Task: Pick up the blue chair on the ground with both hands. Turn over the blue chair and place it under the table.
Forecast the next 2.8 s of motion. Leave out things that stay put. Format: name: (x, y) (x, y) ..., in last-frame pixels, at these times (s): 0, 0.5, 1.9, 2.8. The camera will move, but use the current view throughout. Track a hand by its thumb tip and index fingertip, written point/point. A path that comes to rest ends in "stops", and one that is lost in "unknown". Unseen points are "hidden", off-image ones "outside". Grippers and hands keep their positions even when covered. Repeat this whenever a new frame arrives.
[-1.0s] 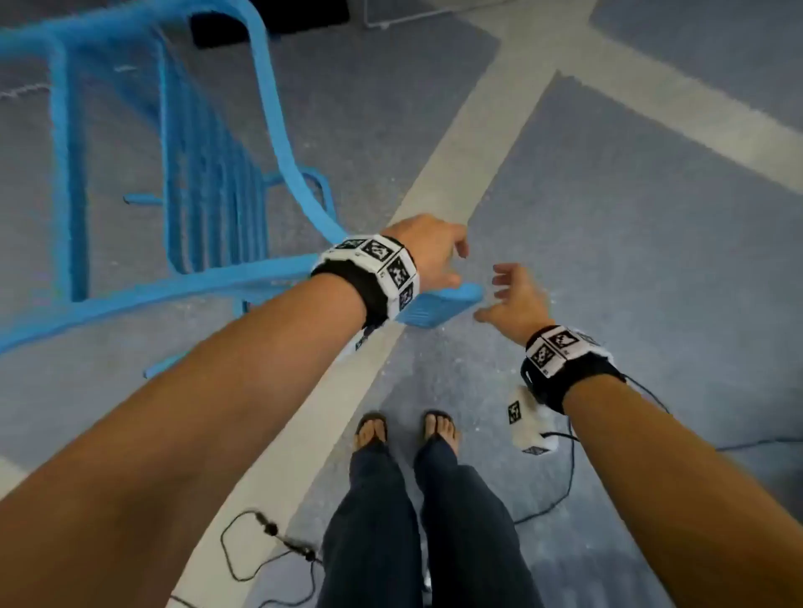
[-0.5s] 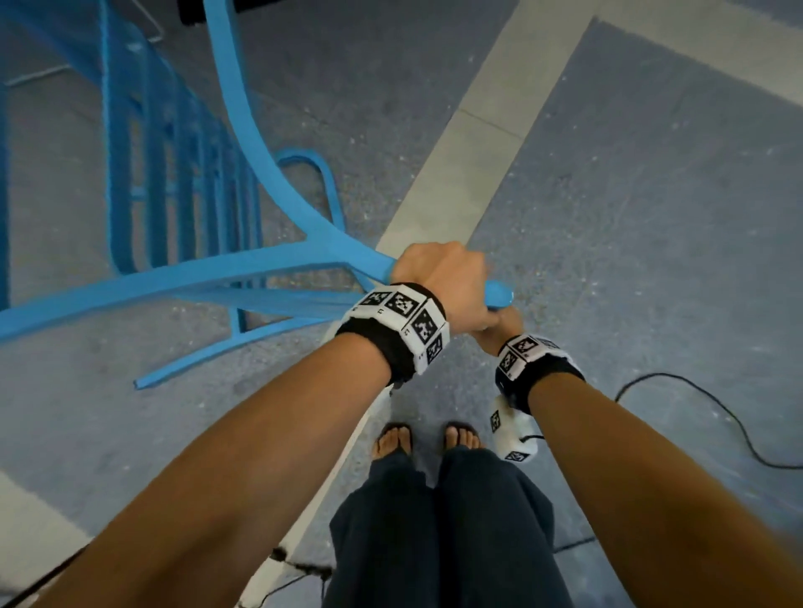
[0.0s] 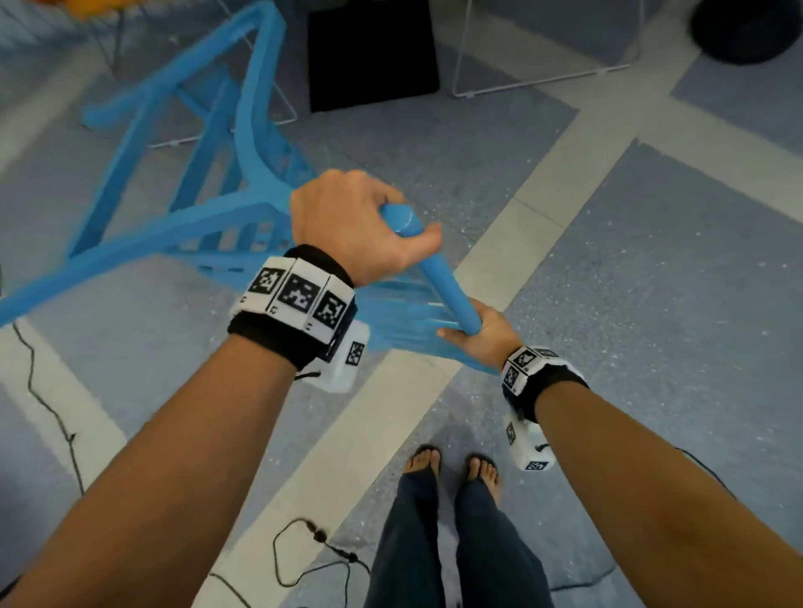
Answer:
blue slatted chair: (270, 232) (304, 237) (315, 288) (300, 84)
left hand: (450, 221)/(390, 240) outside (192, 308)/(209, 332) (218, 116)/(220, 166)
right hand: (433, 329)/(450, 314) (451, 237)/(509, 184) (452, 331)/(494, 362) (408, 77)/(432, 118)

